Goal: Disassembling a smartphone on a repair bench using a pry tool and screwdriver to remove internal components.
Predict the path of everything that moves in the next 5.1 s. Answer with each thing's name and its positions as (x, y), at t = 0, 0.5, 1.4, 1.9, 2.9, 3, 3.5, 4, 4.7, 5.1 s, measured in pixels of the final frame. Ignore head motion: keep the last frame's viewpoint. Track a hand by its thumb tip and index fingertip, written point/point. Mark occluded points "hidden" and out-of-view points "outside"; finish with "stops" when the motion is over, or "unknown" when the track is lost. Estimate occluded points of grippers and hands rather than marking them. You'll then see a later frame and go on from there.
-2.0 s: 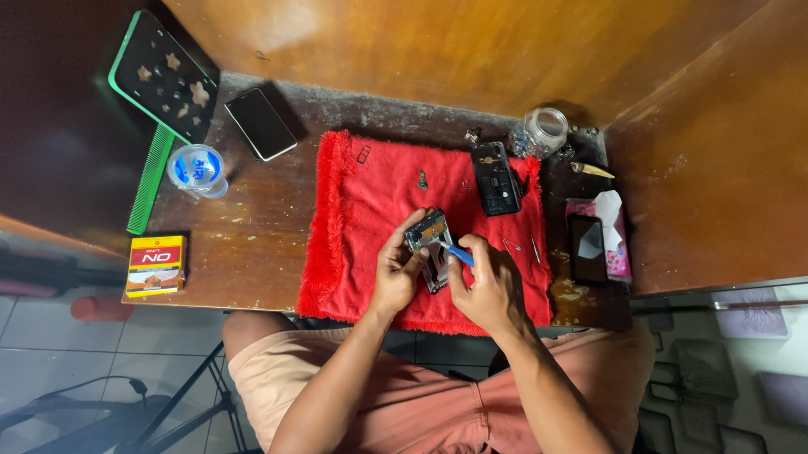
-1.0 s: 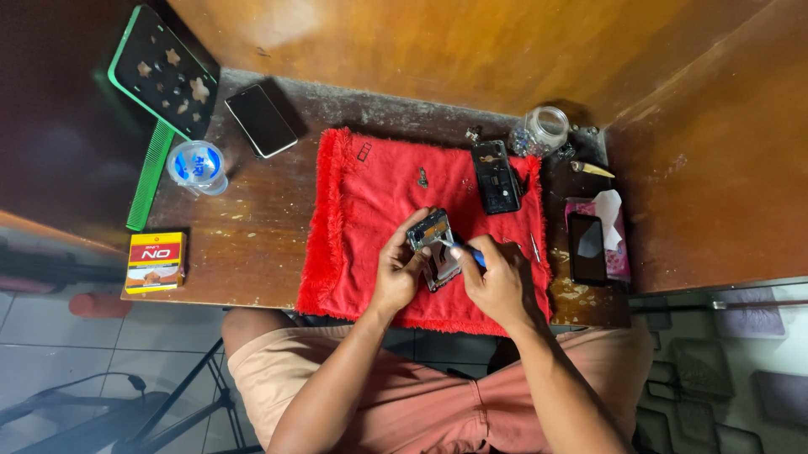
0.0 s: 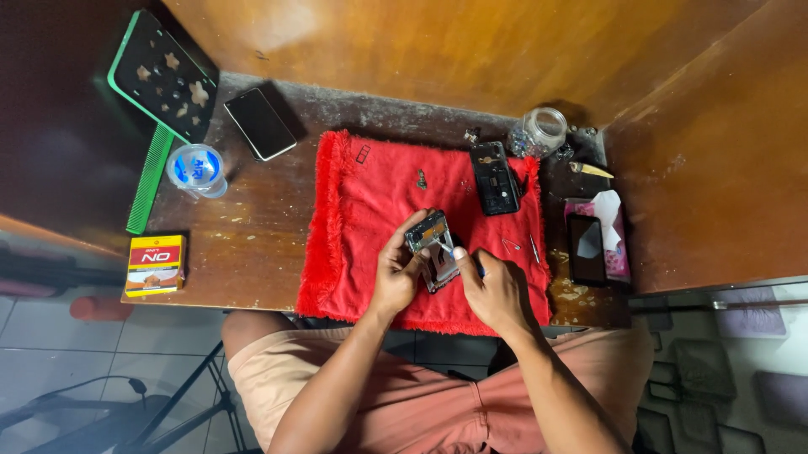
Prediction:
right hand: (456, 255)/(474, 279) (458, 262)/(453, 256) (444, 267)/(456, 261) (452, 264)/(445, 259) (446, 267)/(466, 256) (451, 270)/(462, 263) (446, 270)/(467, 278) (445, 269)/(464, 261) (448, 267)/(467, 277) (456, 263)/(471, 282)

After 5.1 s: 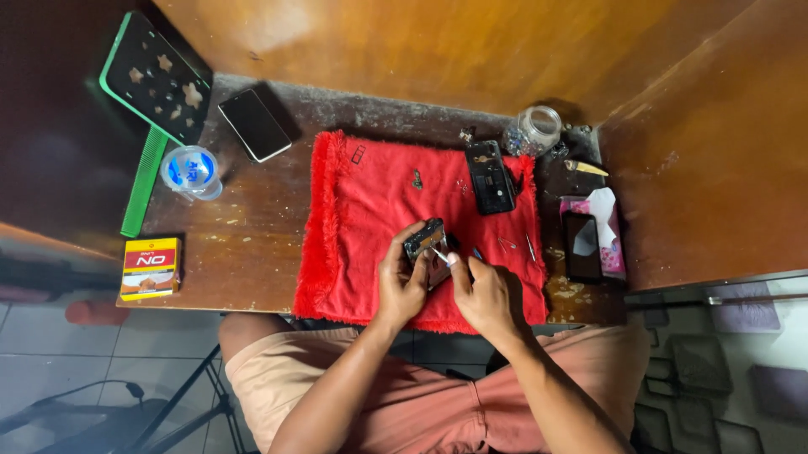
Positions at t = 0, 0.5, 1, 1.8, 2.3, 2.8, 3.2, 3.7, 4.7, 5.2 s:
blue-handled screwdriver: (449, 262) (449, 263) (450, 263) (451, 264) (452, 266) (452, 268) (454, 267) (459, 277) (455, 272) (450, 267)
left hand: (426, 255)/(421, 224) (428, 255)/(424, 225) (431, 256)/(429, 227) (434, 257)/(434, 228) (431, 257)/(431, 230) (430, 258)/(430, 231) (434, 258)/(436, 232) (435, 259)/(439, 236) (437, 259)/(441, 238) (420, 250)/(418, 226)
right hand: (452, 261)/(467, 280) (449, 261)/(454, 265) (448, 262)/(453, 260) (450, 261)/(446, 262) (452, 263)/(447, 268) (449, 264)/(446, 263) (444, 265)/(443, 260) (452, 264)/(444, 261) (451, 271)/(445, 263) (440, 267)/(440, 252)

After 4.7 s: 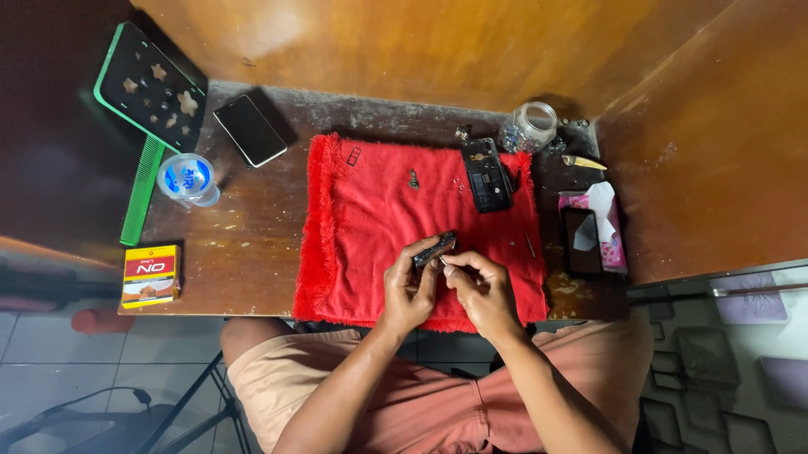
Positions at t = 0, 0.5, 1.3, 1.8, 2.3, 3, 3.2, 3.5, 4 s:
opened smartphone body with exposed circuit board: (434, 252) (423, 247) (410, 248) stops
blue-handled screwdriver: (453, 271) (448, 266) (486, 204) (486, 205) (439, 255) stops
left hand: (434, 259)/(436, 238) (417, 250)/(414, 226) (402, 237)/(386, 211) (405, 237)/(400, 219) (409, 234)/(411, 223) (408, 236)/(412, 233) stops
right hand: (448, 270)/(443, 262) (438, 267)/(437, 252) (476, 198)/(479, 193) (476, 202)/(478, 195) (427, 253)/(424, 241) stops

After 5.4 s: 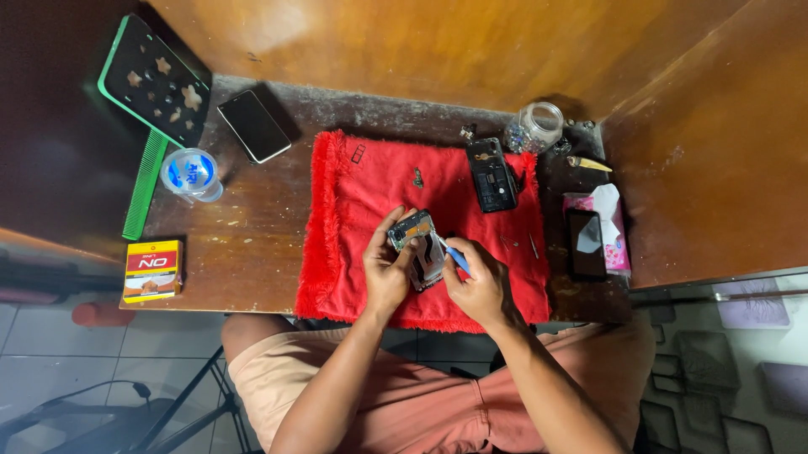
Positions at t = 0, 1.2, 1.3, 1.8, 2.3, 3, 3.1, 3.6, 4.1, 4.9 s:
blue-handled screwdriver: (456, 256) (450, 267) (450, 266) (454, 265) (456, 270) (461, 271) (461, 271) (460, 273) (460, 269) (473, 248)
left hand: (417, 241)/(399, 207) (420, 243)/(422, 238) (419, 243)/(422, 240) (421, 244)/(424, 241) (422, 244)/(426, 244) (428, 248)/(431, 248) (428, 248)/(431, 247) (428, 248)/(432, 248) (430, 250)/(433, 249) (423, 246)/(405, 207)
right hand: (447, 251)/(446, 242) (447, 262)/(436, 258) (447, 262)/(436, 259) (441, 265)/(440, 255) (441, 269)/(439, 257) (449, 271)/(446, 261) (448, 270)/(445, 261) (448, 271)/(445, 263) (453, 273)/(451, 258) (463, 248)/(473, 242)

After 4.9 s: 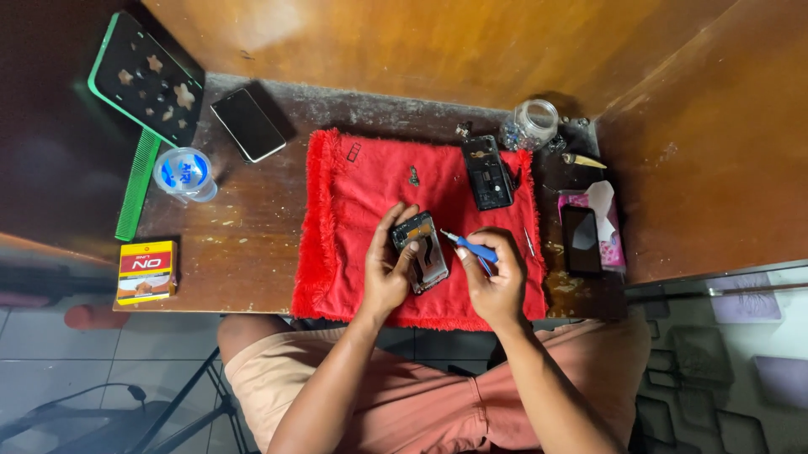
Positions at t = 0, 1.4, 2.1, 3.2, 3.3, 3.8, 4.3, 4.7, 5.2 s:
left hand: (420, 244)/(402, 205) (426, 247)/(427, 242) (423, 244)/(411, 210) (419, 245)/(413, 212) stops
right hand: (459, 245)/(470, 240) (461, 258)/(469, 249) (459, 250)/(471, 244) (447, 247)/(456, 244) (448, 247)/(457, 244) (447, 251)/(456, 248) (453, 254)/(461, 241) (448, 251)/(458, 237) (447, 250)/(452, 239)

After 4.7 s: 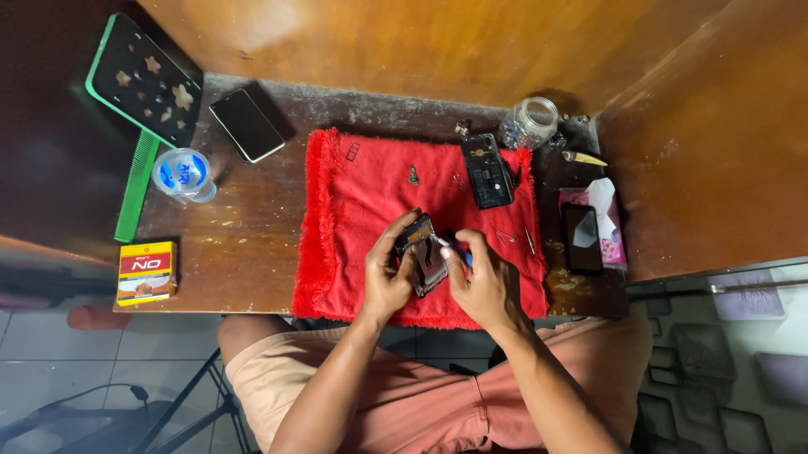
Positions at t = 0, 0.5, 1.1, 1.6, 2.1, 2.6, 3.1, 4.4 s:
left hand: (415, 248)/(413, 215) (416, 247)/(415, 214) (417, 248)/(417, 216) (421, 249)/(411, 211) (421, 250)/(414, 213) (421, 251)/(416, 215) (435, 256)/(423, 224) (433, 262)/(432, 232)
right hand: (447, 251)/(457, 236) (445, 249)/(450, 239) (444, 249)/(455, 236) (440, 254)/(454, 232) (449, 256)/(454, 247) (451, 254)/(459, 257) (444, 265)/(449, 264) (441, 265)/(441, 260)

